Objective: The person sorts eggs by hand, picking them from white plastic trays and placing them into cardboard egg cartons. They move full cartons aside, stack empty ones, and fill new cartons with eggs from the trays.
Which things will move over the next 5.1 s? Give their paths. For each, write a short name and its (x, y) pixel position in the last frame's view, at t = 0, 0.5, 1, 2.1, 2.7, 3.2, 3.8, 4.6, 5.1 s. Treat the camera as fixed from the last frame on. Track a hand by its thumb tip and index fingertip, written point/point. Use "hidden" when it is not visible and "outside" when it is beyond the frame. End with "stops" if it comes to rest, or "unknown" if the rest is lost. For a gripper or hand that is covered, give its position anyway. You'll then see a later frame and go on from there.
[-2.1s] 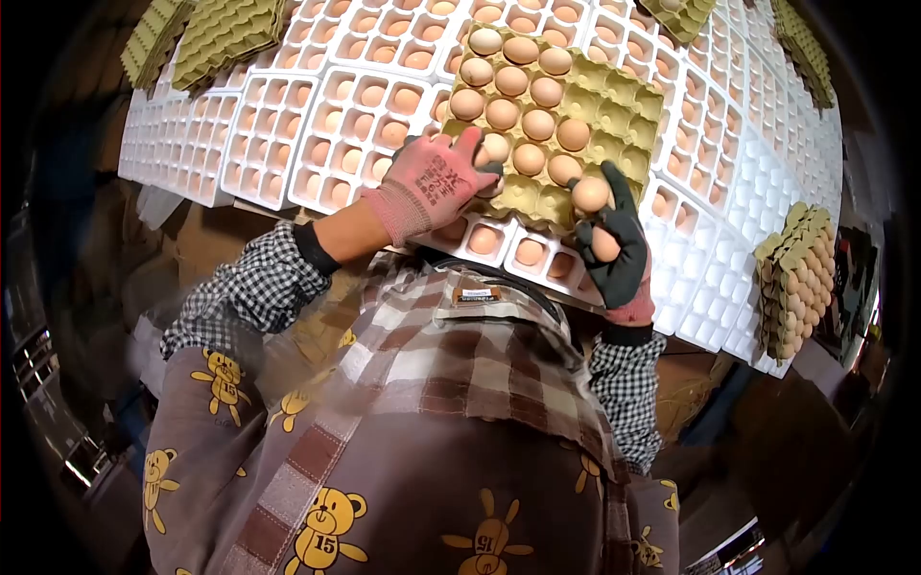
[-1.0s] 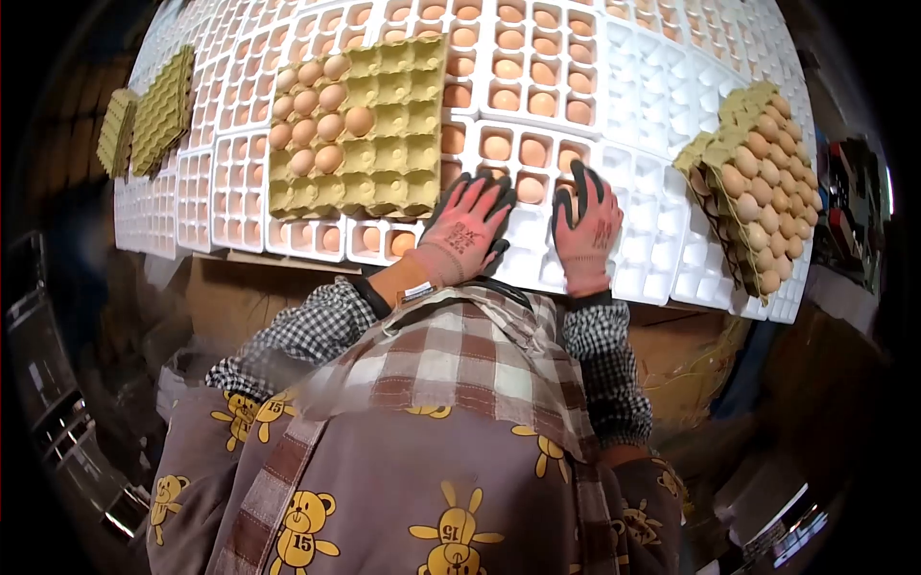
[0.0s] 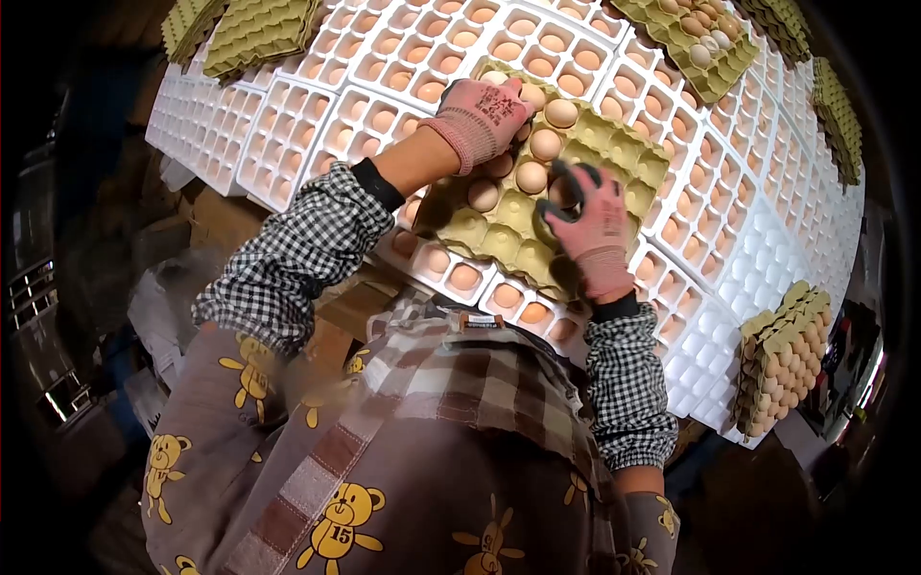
handful of brown eggs: (501, 95) (516, 89) (482, 123) (618, 347) (603, 343) stops
handful of brown eggs: (566, 191) (584, 203) (580, 151) (663, 397) hidden hidden hidden hidden hidden
handful of brown eggs: hidden hidden hidden hidden hidden (496, 163) (585, 83) (678, 392) (694, 399)
handful of brown eggs: hidden hidden hidden hidden (488, 143) (432, 168) (470, 102) (649, 364) (680, 374)
left hand: (503, 141)/(515, 111) (512, 113)/(534, 89) (452, 137)/(480, 104) (603, 374)/(626, 351) (455, 211)/(416, 190) (437, 168)/(436, 147) (462, 137)/(478, 103) (636, 375)/(655, 342) (673, 383)/(692, 362)
right hand: (555, 205)/(564, 170) (584, 186)/(585, 169) (559, 148)/(571, 114) (642, 397)/(665, 379) (681, 385)/(705, 370) (493, 190)/(489, 146) (594, 73)/(577, 56) (673, 393)/(679, 377) (678, 413)/(698, 397)

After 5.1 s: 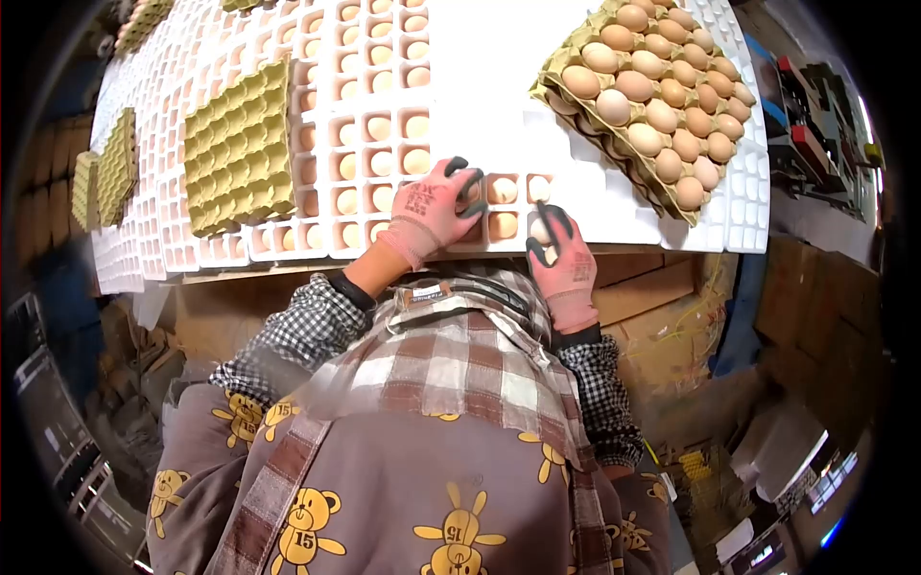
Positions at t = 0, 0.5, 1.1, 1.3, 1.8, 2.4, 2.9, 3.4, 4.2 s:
yellow-green cardboard egg tray: (239, 148) (238, 147) (189, 181) stops
yellow-green cardboard egg tray: (655, 101) (655, 101) (655, 101) (655, 101) (654, 96) (654, 92) (712, 110) (698, 116) (699, 112)
handful of brown eggs: hidden hidden hidden hidden hidden hidden (673, 167) (708, 179) outside
left hand: (471, 211)/(475, 172) (299, 163)/(261, 141) (369, 73)/(381, 59) (550, 5)/(552, 8) (600, 14)/(602, 26) (599, 24)/(607, 26) (662, 61)/(656, 63) (714, 192)/(720, 151) outside
right hand: (533, 247)/(543, 209) (492, 178)/(493, 139) (696, 217)/(729, 205) (731, 185)/(731, 176) (704, 172)/(696, 160) (715, 165)/(694, 147) (774, 149)/(754, 130) (763, 145)/(745, 129) (776, 174)/(757, 159)

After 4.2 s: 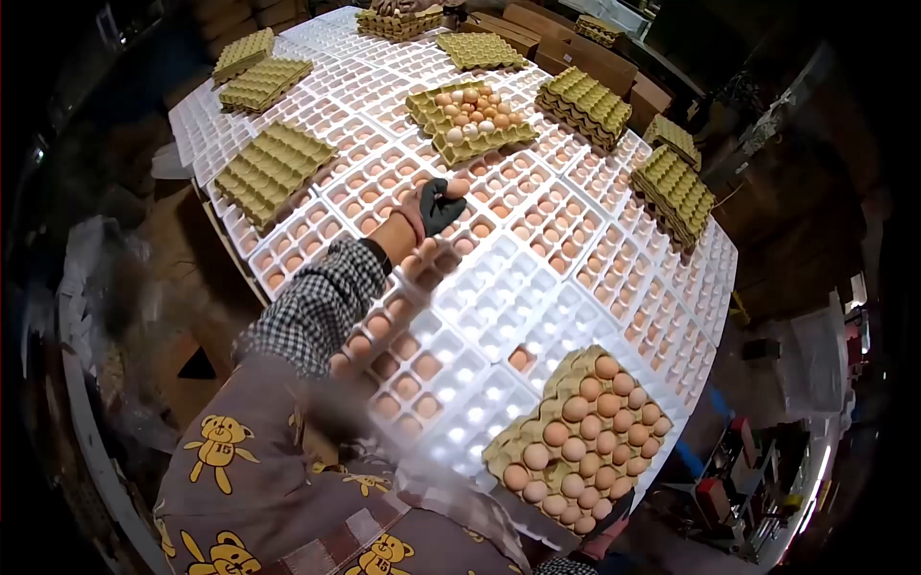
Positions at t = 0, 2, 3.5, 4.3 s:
handful of brown eggs: (449, 190) (435, 124) hidden hidden
handful of brown eggs: hidden (571, 449) (526, 321) hidden
left hand: (460, 208)/(460, 193) (435, 119)/(439, 114) (473, 301)/(484, 279) (541, 329)/(556, 319)
right hand: (626, 506)/(617, 489) (566, 462)/(585, 437) (509, 333)/(529, 315) (590, 421)/(604, 386)

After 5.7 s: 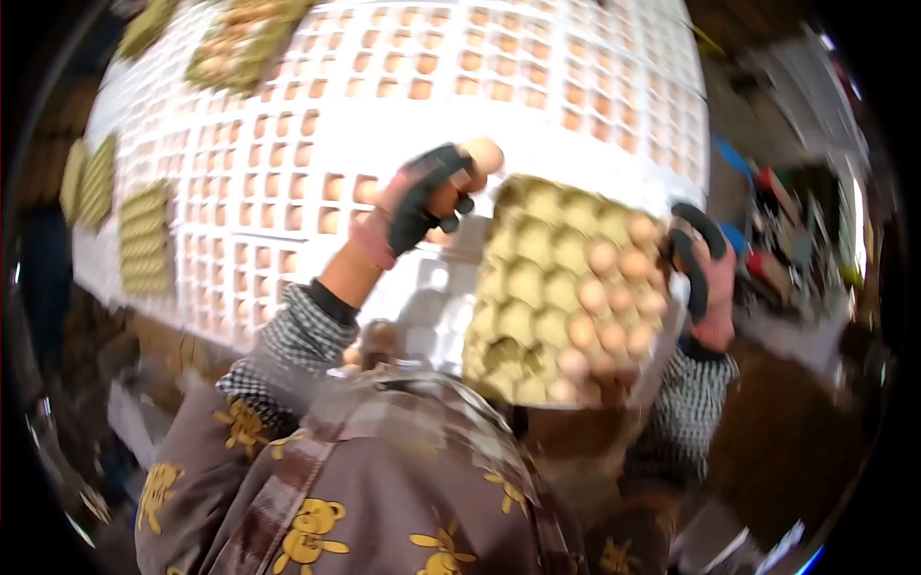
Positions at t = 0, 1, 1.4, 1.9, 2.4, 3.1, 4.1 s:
handful of brown eggs: (466, 170) (317, 172) hidden hidden hidden hidden hidden
handful of brown eggs: hidden hidden hidden (574, 368) (589, 291) (333, 266) hidden
handful of brown eggs: hidden hidden hidden (615, 401) (628, 384) (406, 363) (451, 164)
left hand: (452, 145)/(471, 150) (327, 181)/(320, 152) (319, 184)/(316, 163) (563, 379)/(585, 351) (586, 309)/(595, 289) (344, 285)/(331, 257) (393, 246)/(391, 216)
right hand: (672, 249)/(677, 216) (374, 157)/(379, 122) (446, 382)/(456, 337) (623, 420)/(624, 394) (635, 396)/(640, 366) (403, 379)/(413, 338) (430, 160)/(451, 139)

